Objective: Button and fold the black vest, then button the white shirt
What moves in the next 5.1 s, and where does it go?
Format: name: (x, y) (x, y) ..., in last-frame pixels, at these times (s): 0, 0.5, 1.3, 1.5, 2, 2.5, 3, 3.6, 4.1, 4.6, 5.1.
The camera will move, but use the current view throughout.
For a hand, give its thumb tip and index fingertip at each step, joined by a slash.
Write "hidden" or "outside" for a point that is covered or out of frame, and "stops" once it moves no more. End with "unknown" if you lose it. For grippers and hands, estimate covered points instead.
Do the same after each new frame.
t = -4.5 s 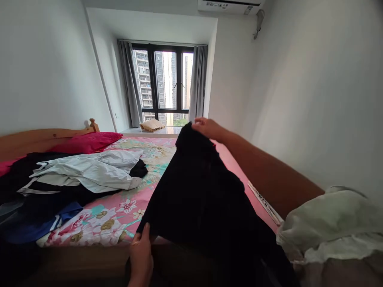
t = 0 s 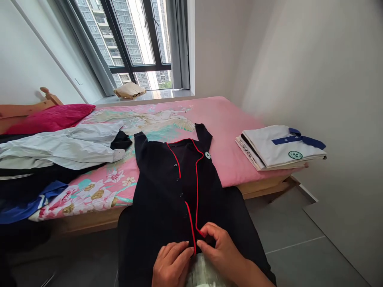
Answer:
left hand: (185, 254)/(191, 249) (182, 260)/(188, 257) (187, 254)/(187, 246) (190, 249)/(190, 239) (184, 248)/(188, 245) (189, 250)/(194, 244) (186, 248)/(186, 253) (187, 250)/(191, 242) (178, 258)/(191, 256) (181, 233)/(184, 222) (183, 224)/(185, 226)
right hand: (201, 242)/(202, 243) (190, 245)/(191, 245) (196, 245)/(195, 248) (197, 242)/(196, 245) (197, 244)/(193, 253) (198, 246)/(196, 249) (196, 248)/(194, 254) (193, 253)/(195, 254) (189, 224)/(193, 223) (192, 226)/(190, 226) (191, 221)/(190, 222)

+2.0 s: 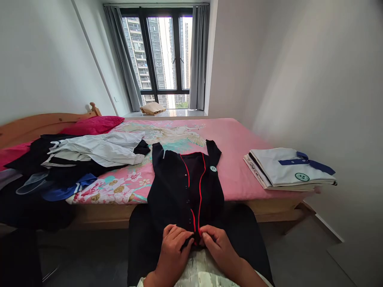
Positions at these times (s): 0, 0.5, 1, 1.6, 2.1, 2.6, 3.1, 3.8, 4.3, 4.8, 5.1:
left hand: (191, 238)/(194, 237) (195, 242)/(199, 240) (192, 240)/(192, 245) (193, 243)/(196, 238) (184, 249)/(195, 251) (188, 231)/(191, 223) (190, 223)/(192, 226) (192, 222)/(193, 223) (193, 221)/(189, 223) (190, 222)/(187, 219) (190, 222)/(191, 219)
right hand: (203, 236)/(199, 244) (202, 243)/(201, 245) (201, 243)/(199, 247) (197, 247)/(199, 249) (195, 224)/(199, 224) (198, 227)/(196, 227) (198, 221)/(196, 223) (198, 220)/(196, 226) (196, 226)/(195, 226) (194, 221)/(196, 223) (195, 219)/(196, 224)

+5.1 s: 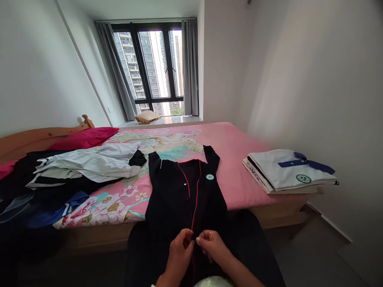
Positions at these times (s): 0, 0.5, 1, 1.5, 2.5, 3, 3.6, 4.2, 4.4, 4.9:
left hand: (193, 241)/(194, 237) (191, 238)/(196, 240) (188, 215)/(191, 217) (190, 215)/(191, 214) (195, 212)/(195, 212) (195, 213)/(195, 211) (195, 215)/(193, 214) stops
right hand: (198, 236)/(200, 242) (194, 217)/(198, 211) (199, 219)/(200, 209) (206, 216)/(203, 210) (197, 211)/(197, 208) (197, 214)/(198, 213) (198, 213)/(197, 215) (199, 213)/(199, 215) (200, 214)/(201, 216) (199, 213)/(203, 219)

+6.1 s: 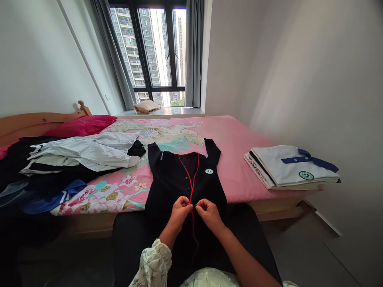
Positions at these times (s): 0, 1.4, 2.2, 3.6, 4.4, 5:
black cardigan with red trim: (186, 195) (186, 193) (186, 183) stops
left hand: (193, 205)/(189, 204) (189, 193)/(190, 191) (191, 183)/(188, 181) stops
right hand: (197, 207)/(198, 209) (192, 189)/(198, 192) (195, 181)/(194, 182) (192, 186)/(192, 187) stops

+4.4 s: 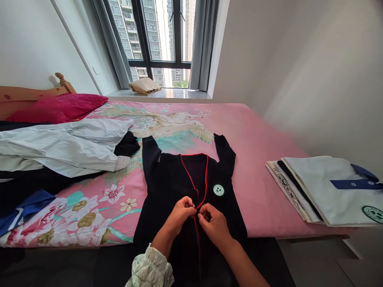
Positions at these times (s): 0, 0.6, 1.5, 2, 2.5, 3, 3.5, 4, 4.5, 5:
left hand: (196, 212)/(191, 206) (197, 214)/(193, 209) (191, 189)/(197, 187) (192, 178)/(195, 175) (193, 194)/(195, 192) (191, 193)/(190, 193) stops
right hand: (201, 215)/(201, 217) (201, 210)/(203, 213) (208, 192)/(209, 194) (208, 193)/(209, 197) (203, 192)/(206, 197) (197, 192)/(196, 193) (199, 190)/(199, 191) (198, 190)/(195, 193) stops

